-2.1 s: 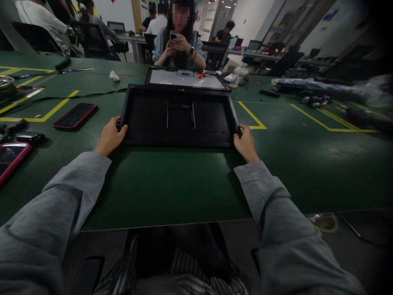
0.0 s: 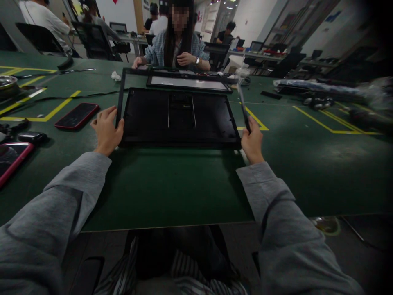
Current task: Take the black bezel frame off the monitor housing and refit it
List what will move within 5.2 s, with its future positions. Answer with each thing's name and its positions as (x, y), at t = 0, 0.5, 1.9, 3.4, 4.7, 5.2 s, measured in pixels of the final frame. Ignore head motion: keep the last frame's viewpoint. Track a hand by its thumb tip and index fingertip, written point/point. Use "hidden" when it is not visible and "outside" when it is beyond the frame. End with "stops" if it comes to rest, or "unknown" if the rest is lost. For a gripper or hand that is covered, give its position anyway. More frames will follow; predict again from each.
black monitor bezel frame: (182, 110) (191, 71) (181, 116) stops
left hand: (123, 120)/(119, 109) (114, 111)/(99, 91) (126, 126)/(126, 119) (126, 126)/(124, 121) (123, 125)/(122, 119) (123, 125)/(121, 120)
right hand: (244, 128)/(248, 114) (262, 122)/(278, 103) (237, 135)/(238, 123) (237, 134)/(238, 123) (234, 133)/(235, 123) (234, 134)/(235, 123)

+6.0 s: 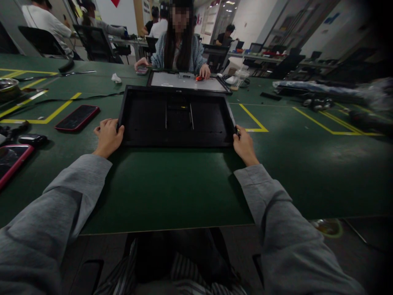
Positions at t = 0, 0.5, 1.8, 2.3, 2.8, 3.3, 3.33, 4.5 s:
black monitor bezel frame: (177, 116) (178, 117) (178, 118) (179, 99) (177, 108) (177, 115) stops
left hand: (122, 127)/(121, 121) (123, 127)/(122, 121) (125, 129)/(122, 121) (117, 119)/(109, 105) (121, 122)/(120, 113) (122, 125)/(120, 119) (122, 125)/(119, 119) (122, 127)/(121, 122)
right hand: (234, 135)/(235, 125) (234, 135)/(235, 126) (233, 136)/(234, 127) (239, 131)/(242, 121) (233, 132)/(234, 128) stops

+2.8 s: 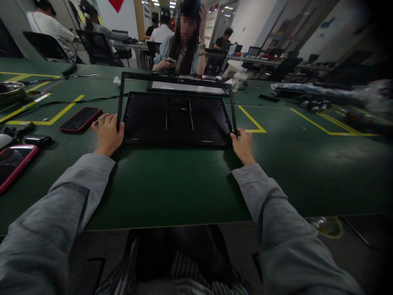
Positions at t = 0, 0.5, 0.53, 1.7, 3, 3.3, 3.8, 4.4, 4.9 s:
black monitor bezel frame: (177, 110) (178, 116) (178, 117) (179, 119) (176, 120) (177, 122) (176, 122) (175, 125) (171, 128)
left hand: (124, 124)/(122, 114) (124, 126)/(122, 121) (124, 126)/(121, 120) (124, 128)/(123, 124) (120, 139)/(119, 132) (121, 141)/(124, 136) (123, 143)/(125, 140) (122, 143)/(123, 141) (111, 142)/(110, 137)
right hand: (231, 133)/(233, 129) (231, 132)/(232, 131) (231, 132)/(232, 131) (235, 134)/(234, 131) (231, 143)/(228, 139) (233, 145)/(229, 141) (233, 144)/(230, 142) (235, 146)/(228, 145) (235, 142)/(232, 145)

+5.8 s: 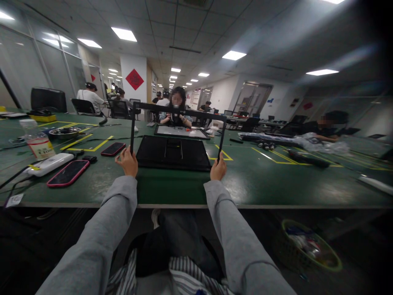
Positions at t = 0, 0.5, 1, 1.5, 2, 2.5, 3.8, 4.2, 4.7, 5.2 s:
black monitor bezel frame: (177, 139) (173, 152) (174, 153) (205, 155) (228, 157) (238, 159) (189, 159) (180, 159) (176, 160) (181, 141)
black monitor rear housing: (173, 153) (173, 153) (173, 152) (202, 154) (216, 150) (219, 149) (187, 157) (180, 159) stops
left hand: (133, 153)/(131, 146) (137, 158)/(137, 156) (138, 158)/(137, 154) (160, 154)/(163, 159) (156, 153)/(160, 159) (159, 156)/(161, 161) (154, 156)/(153, 152) (145, 155)/(144, 152) (140, 157)/(139, 155) (137, 146)/(132, 137)
right hand: (217, 160)/(221, 153) (211, 164)/(211, 158) (216, 161)/(217, 159) (166, 161)/(170, 153) (195, 162)/(196, 152) (208, 161)/(210, 155) (154, 165)/(154, 160) (193, 159)/(196, 153) (214, 168)/(216, 162) (228, 157)/(233, 151)

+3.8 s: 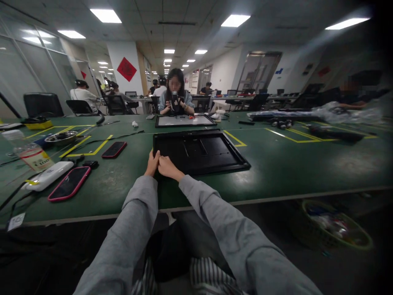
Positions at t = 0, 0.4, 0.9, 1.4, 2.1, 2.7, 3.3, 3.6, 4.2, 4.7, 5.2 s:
black monitor bezel frame: (198, 152) (188, 153) (184, 154) (188, 133) (185, 151) stops
black monitor rear housing: (196, 151) (188, 153) (184, 154) stops
left hand: (159, 153)/(156, 149) (148, 153)/(147, 149) (143, 156)/(142, 153) (137, 145)/(130, 136) (144, 150)/(139, 146) (145, 158)/(143, 155) stops
right hand: (159, 164)/(159, 158) (203, 152)/(205, 144) (227, 159)/(229, 152) (245, 145)/(250, 136) (231, 150)/(232, 150) (228, 156)/(228, 149) (229, 155)/(228, 150) (229, 156)/(228, 150) (231, 154)/(235, 150) (178, 153)/(181, 147) (177, 155)/(180, 151)

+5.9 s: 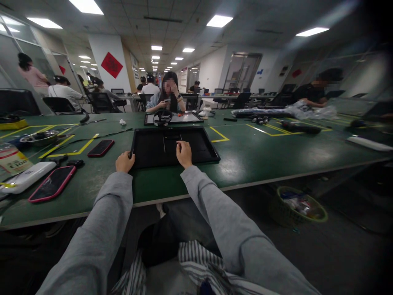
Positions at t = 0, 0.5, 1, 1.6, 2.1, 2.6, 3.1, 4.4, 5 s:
right hand: (179, 145)/(176, 143) (226, 149)/(224, 145) (215, 149)/(215, 149) (214, 152)/(215, 149) (214, 151)/(214, 148) (215, 150)/(214, 147) (215, 151)/(214, 148) (214, 152)/(215, 148) (216, 150)/(217, 148)

